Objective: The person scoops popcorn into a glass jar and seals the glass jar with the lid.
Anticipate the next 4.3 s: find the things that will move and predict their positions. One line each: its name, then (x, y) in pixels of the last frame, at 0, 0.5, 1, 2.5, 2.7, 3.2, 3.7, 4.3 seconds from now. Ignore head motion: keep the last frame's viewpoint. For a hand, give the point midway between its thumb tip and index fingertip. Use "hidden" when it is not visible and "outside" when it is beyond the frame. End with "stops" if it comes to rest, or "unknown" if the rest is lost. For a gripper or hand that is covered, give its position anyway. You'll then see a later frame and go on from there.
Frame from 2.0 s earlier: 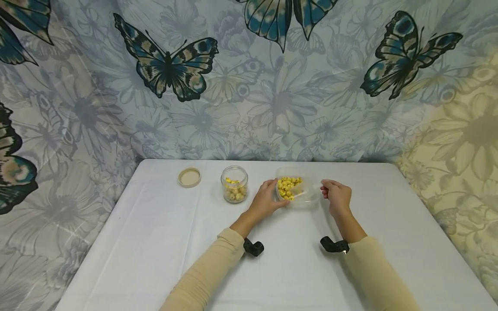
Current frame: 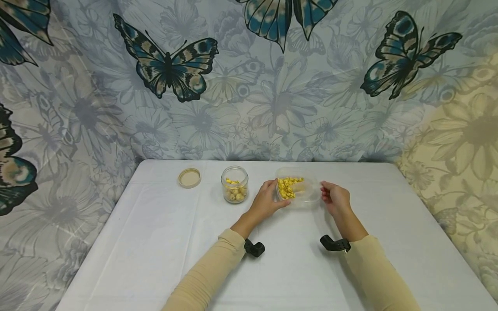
translucent plastic scoop: (309, 188) (310, 188) (311, 187) (312, 187) (312, 186) (311, 186) (312, 183) (308, 176)
right hand: (330, 183) (330, 182) (335, 182) (336, 181) (337, 181) (336, 179) (336, 175) (333, 168)

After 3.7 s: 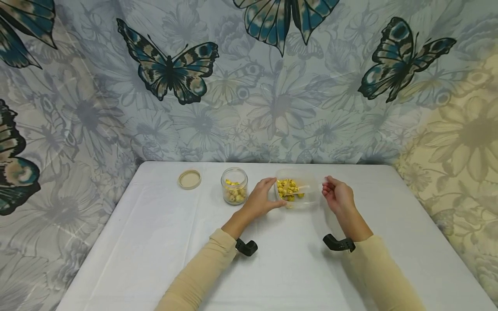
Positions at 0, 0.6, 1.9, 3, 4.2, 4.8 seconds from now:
translucent plastic scoop: (310, 184) (307, 178) (284, 165) (271, 167) (258, 159) (258, 160)
left hand: (288, 190) (282, 182) (257, 172) (240, 179) unknown
right hand: (334, 177) (331, 169) (307, 158) (294, 160) (278, 146) (277, 145)

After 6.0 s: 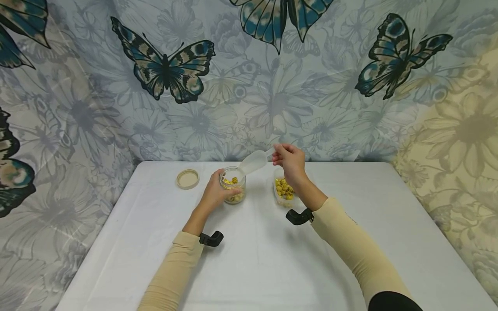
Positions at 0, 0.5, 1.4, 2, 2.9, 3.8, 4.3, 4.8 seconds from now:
translucent plastic scoop: (259, 159) (260, 160) (268, 157) (278, 153) (299, 152) (310, 154) (314, 158) (318, 165)
left hand: (239, 179) (238, 179) (237, 174) (242, 167) (259, 168) (275, 177) (280, 182) (282, 186)
right hand: (282, 146) (283, 146) (293, 143) (301, 139) (325, 139) (338, 142) (339, 146) (340, 149)

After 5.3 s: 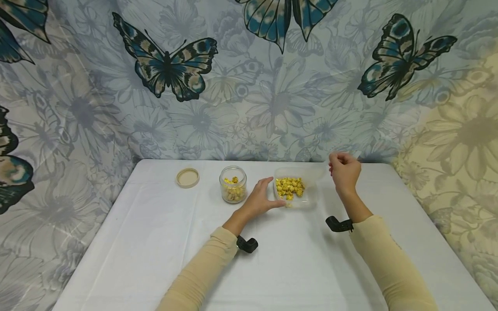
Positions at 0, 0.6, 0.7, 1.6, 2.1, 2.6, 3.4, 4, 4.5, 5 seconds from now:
translucent plastic scoop: (318, 173) (313, 177) (313, 177) (302, 185) (303, 186) (302, 185) (303, 185) stops
right hand: (339, 155) (333, 162) (332, 164) (319, 175) (321, 176) (321, 173) (321, 173) (323, 179) (326, 183) (327, 182)

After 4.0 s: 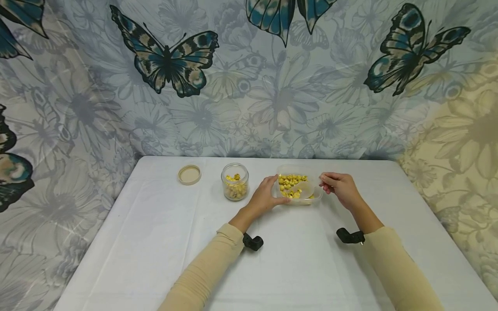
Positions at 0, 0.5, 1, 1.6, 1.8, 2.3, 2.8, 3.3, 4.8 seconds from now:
translucent plastic scoop: (309, 185) (310, 186) (310, 184) (311, 183) (312, 183) (311, 183) (312, 182) (312, 180) (301, 164)
right hand: (327, 177) (330, 181) (331, 180) (334, 179) (335, 179) (335, 178) (335, 177) (335, 173) (326, 156)

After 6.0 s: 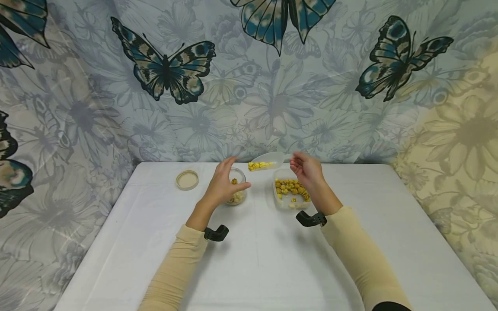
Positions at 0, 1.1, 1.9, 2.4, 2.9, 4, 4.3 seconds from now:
translucent plastic scoop: (278, 160) (268, 164) (260, 160) stops
left hand: (249, 171) (238, 178) stops
right hand: (301, 152) (291, 156) (280, 147) (282, 144) (283, 146) stops

